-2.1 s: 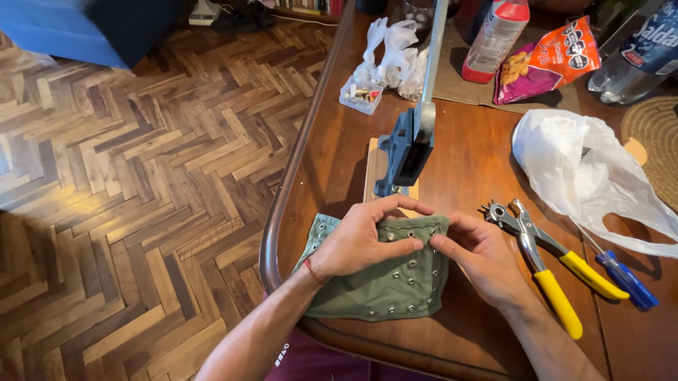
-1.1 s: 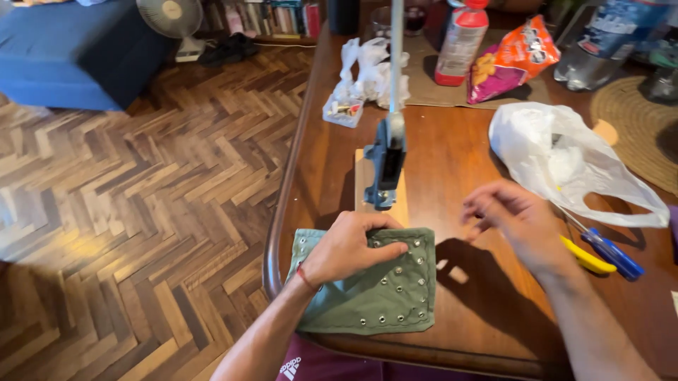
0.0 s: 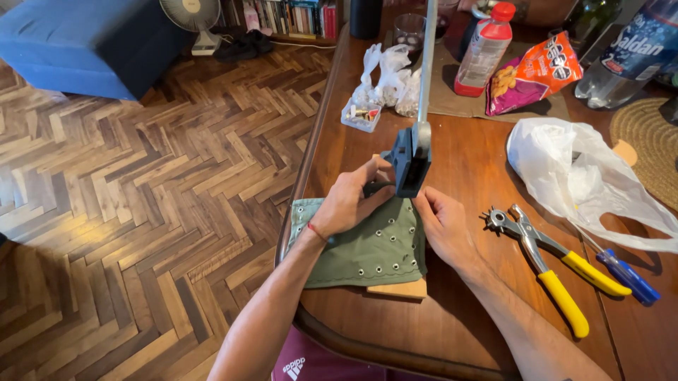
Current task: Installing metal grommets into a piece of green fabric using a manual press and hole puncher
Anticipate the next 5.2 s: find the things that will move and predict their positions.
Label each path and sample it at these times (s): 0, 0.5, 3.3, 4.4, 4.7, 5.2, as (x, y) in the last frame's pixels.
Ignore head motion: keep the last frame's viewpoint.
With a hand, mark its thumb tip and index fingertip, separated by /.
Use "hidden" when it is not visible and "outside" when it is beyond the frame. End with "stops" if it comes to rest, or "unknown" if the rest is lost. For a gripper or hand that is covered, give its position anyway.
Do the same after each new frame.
green fabric with grommets: (366, 252) (373, 257) (371, 252) (368, 275) (384, 316) (417, 301)
blue manual grommet press with lever: (413, 157) (413, 157) (379, 140) (412, 156) stops
left hand: (394, 192)/(394, 175) (400, 211)/(396, 200) (407, 212)/(403, 191) (390, 227)/(391, 224) (421, 278)/(416, 274) (449, 265)/(446, 263)
right hand: (415, 192)/(421, 215) (415, 196)/(420, 218) (470, 86)/(500, 5) (577, 186)/(561, 174) (564, 178)/(553, 177) (592, 172)/(590, 169)

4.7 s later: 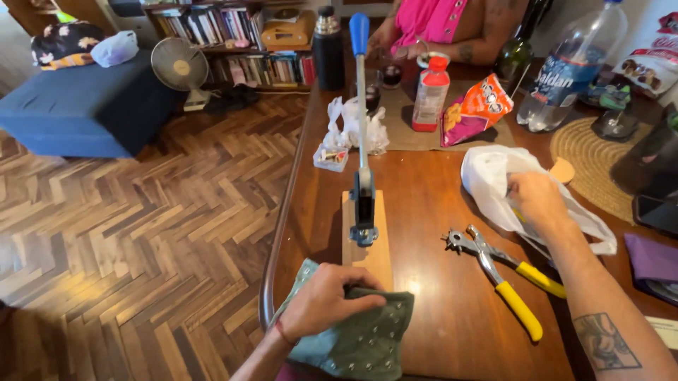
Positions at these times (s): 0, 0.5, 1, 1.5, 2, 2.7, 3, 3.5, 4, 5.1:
green fabric with grommets: (355, 339) (381, 322) (396, 320) (393, 319) (399, 307) (416, 325) (416, 332) (419, 346) outside (450, 374)
left hand: (384, 300)/(381, 297) (404, 286)/(403, 285) (421, 291)/(422, 276) (421, 288)/(414, 273) (412, 269)/(403, 262) (397, 295)/(403, 294) (397, 303)/(407, 297) (410, 330)/(420, 315) outside (475, 380)/(469, 342)
right hand: (518, 196)/(509, 195) (531, 190)/(530, 188) (429, 284)/(434, 271) (430, 290)/(436, 281) (444, 278)/(448, 272) (441, 319)/(444, 318) (434, 317)/(434, 313) (434, 321)/(449, 295) outside (493, 357)/(521, 324)

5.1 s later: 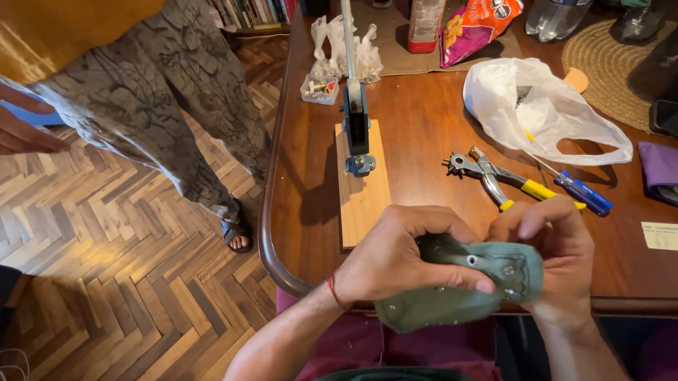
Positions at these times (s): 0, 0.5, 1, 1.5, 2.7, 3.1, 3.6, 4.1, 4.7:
green fabric with grommets: (456, 291) (434, 290) (404, 278) (373, 229) (361, 230) (360, 229) (358, 226) (357, 227) (355, 241)
blue manual grommet press with lever: (356, 119) (356, 119) (356, 119) (356, 119) hidden hidden hidden (387, 121) (356, 118)
left hand: (482, 292)/(476, 257) (456, 269)/(447, 251) (407, 237)/(405, 233) (364, 158)/(362, 156) (365, 169)/(356, 155) (362, 171)/(357, 157) (361, 173)/(358, 159) (362, 169)/(358, 154) (361, 192)/(355, 164)
right hand: (501, 271)/(532, 236) (496, 256)/(494, 220) (421, 231)/(429, 196) (369, 155)/(389, 134) unknown

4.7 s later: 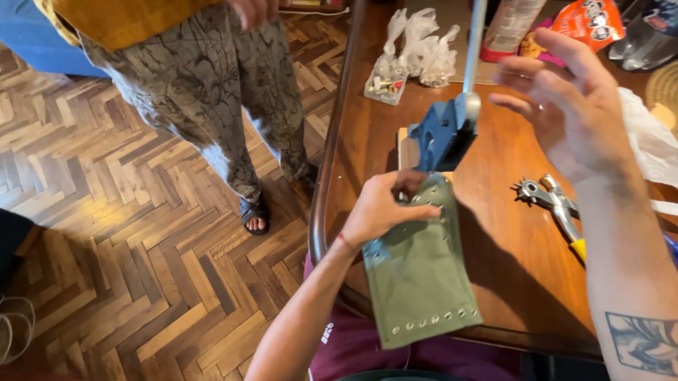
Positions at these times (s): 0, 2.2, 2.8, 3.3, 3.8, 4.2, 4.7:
green fabric with grommets: (422, 265) (463, 288) (507, 303) (581, 286) (579, 299) (608, 297) outside
small metal grommet: hidden hidden hidden (601, 285) (587, 282) hidden hidden
left hand: (439, 215)/(428, 180) (397, 322)/(402, 304) (460, 288)/(463, 276) (606, 255)/(603, 246) (641, 273)/(641, 265) (625, 316)/(651, 285) outside

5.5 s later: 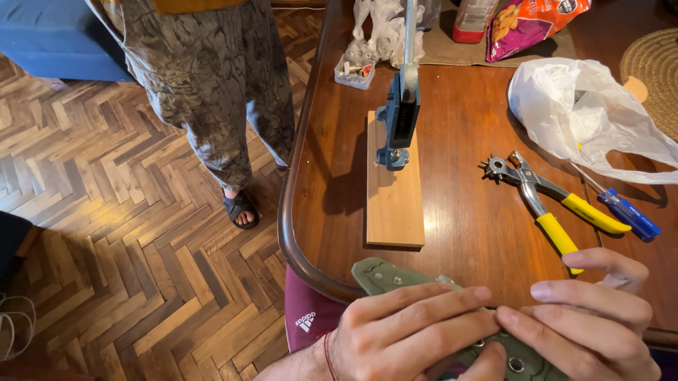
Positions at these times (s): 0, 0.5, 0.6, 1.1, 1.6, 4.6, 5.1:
green fabric with grommets: (493, 344) (486, 327) (501, 335) (540, 334) (523, 318) (395, 210) (394, 206)
blue manual grommet press with lever: (402, 109) (402, 109) (402, 109) (402, 109) (402, 109) (423, 111) (416, 111)
left hand: (498, 335)/(494, 319) (492, 348)/(503, 349) (471, 372)/(508, 360) (533, 333)/(536, 229) (496, 312)/(496, 284) (390, 162)/(388, 139) (391, 165)/(387, 138)
right hand: (511, 325)/(506, 316) (493, 311)/(500, 307) (513, 317)/(517, 311) (544, 255)/(524, 243) (463, 233)/(427, 190) (497, 67)/(486, 52) unknown

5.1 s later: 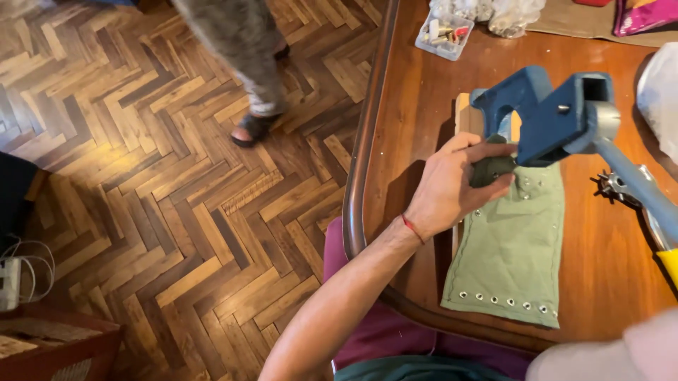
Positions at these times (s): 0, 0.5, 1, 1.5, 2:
green fabric with grommets: (511, 238) (518, 246) (543, 313) (656, 294) (623, 272)
blue manual grommet press with lever: (559, 119) (565, 127) (572, 137) stops
left hand: (512, 185)/(512, 150) (510, 192)/(519, 156) (538, 271)/(531, 235) (675, 263)/outside (573, 336)/(579, 338)

